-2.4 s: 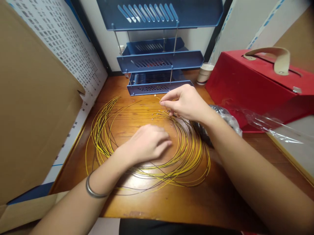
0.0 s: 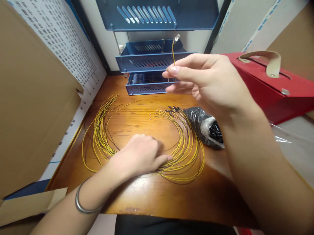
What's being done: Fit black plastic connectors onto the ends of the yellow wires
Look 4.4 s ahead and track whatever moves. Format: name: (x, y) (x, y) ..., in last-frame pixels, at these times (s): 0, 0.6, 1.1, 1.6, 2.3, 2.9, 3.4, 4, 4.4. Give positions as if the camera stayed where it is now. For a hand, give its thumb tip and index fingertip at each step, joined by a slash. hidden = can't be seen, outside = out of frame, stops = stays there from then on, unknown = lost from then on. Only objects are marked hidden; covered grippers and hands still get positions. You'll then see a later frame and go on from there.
yellow and black wire with a small clear bulb: (170, 82) (171, 123) (167, 121) (161, 112) (159, 109) (155, 101) (154, 105) stops
left hand: (172, 155)/(156, 159) (178, 134)/(168, 131) (153, 109)/(160, 108) (130, 102)/(145, 97) (144, 100)/(152, 99) (123, 91)/(136, 95) (121, 94)/(139, 101) (113, 88)/(133, 97) (133, 91)/(144, 100)
right hand: (169, 72)/(169, 75) (149, 111)/(147, 118) (162, 116)/(161, 122) (172, 112)/(176, 118) (163, 118)/(173, 126) (165, 127)/(170, 127) (157, 128)/(155, 122) (169, 118)/(179, 121) (160, 116)/(169, 120)

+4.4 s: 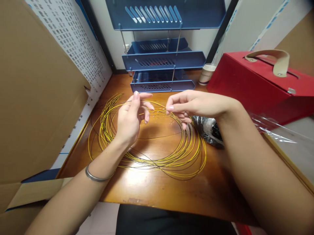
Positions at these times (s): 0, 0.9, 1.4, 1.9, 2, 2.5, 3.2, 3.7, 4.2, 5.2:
yellow and black wire with a small clear bulb: (158, 104) (142, 99) (146, 100) (148, 99) (148, 98) (159, 103) (193, 112) (179, 120) (191, 129) (245, 144)
left hand: (139, 88)/(149, 97) (99, 71)/(123, 93) (124, 78)/(143, 95) (106, 74)/(123, 91) (106, 75)/(122, 89) (129, 82)/(139, 95) (122, 83)/(132, 94) (160, 104)/(163, 115) (145, 96)/(151, 98) (152, 107)/(156, 97)
right hand: (163, 112)/(172, 116) (160, 107)/(162, 109) (150, 111)/(154, 113) (171, 112)/(167, 117) (169, 109)/(166, 114) (176, 112)/(179, 118) (199, 118)/(202, 123) (165, 113)/(167, 113) (182, 116)/(182, 104) (177, 117)/(170, 115)

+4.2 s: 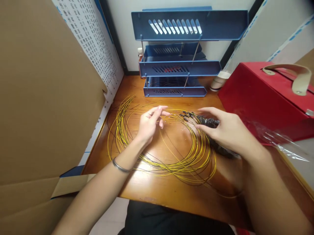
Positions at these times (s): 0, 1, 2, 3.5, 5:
yellow and black wire with a small clear bulb: (206, 140) (258, 161) (265, 164) (265, 168) (264, 171)
left hand: (163, 106)/(167, 107) (169, 117)/(172, 106) (156, 119)/(157, 113) (164, 119)/(164, 124) (163, 124)/(161, 127)
right hand: (195, 125)/(196, 113) (191, 126)/(184, 123) (194, 124)/(191, 123) (176, 140)/(174, 142) (172, 137)/(172, 138)

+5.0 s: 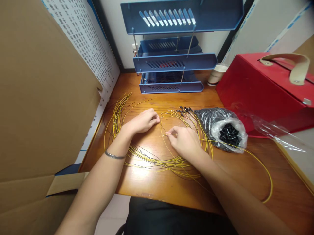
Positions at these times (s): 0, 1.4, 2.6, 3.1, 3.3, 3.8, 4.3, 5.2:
left hand: (159, 120)/(158, 123) (166, 113)/(165, 119) (161, 110)/(163, 116) (167, 116)/(168, 115) (167, 116)/(168, 114) (164, 109)/(164, 117) (166, 114)/(165, 117) (168, 115)/(167, 117)

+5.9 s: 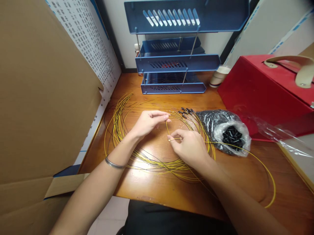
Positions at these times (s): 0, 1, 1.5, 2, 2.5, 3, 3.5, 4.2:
yellow and black wire with a small clear bulb: (265, 167) (173, 157) (172, 171) (172, 171) (174, 171) (178, 172) stops
left hand: (171, 116)/(170, 116) (139, 89)/(135, 97) (131, 89)/(129, 88) (140, 100)/(138, 95) (129, 100)/(127, 93) (190, 115)/(188, 108) (181, 115)/(180, 116) (176, 118)/(175, 119)
right hand: (170, 137)/(170, 140) (193, 115)/(192, 126) (211, 103)/(207, 114) unknown

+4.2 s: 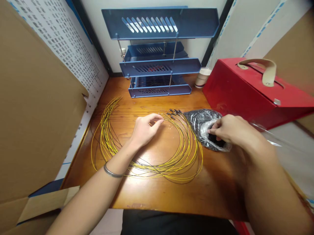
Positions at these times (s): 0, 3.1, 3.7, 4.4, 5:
yellow and black wire with a small clear bulb: (167, 174) hidden (161, 176) (167, 160) (165, 160)
small black plastic connector: hidden (178, 123) (171, 125) (150, 112) (160, 115)
left hand: (163, 121)/(163, 121) (191, 169)/(204, 179) (173, 125)/(172, 127) (150, 110)/(150, 112) (160, 115)/(160, 118)
right hand: (208, 130)/(213, 135) (181, 126)/(180, 126) (176, 128)/(173, 125) (163, 154)/(163, 154) (172, 129)/(172, 138)

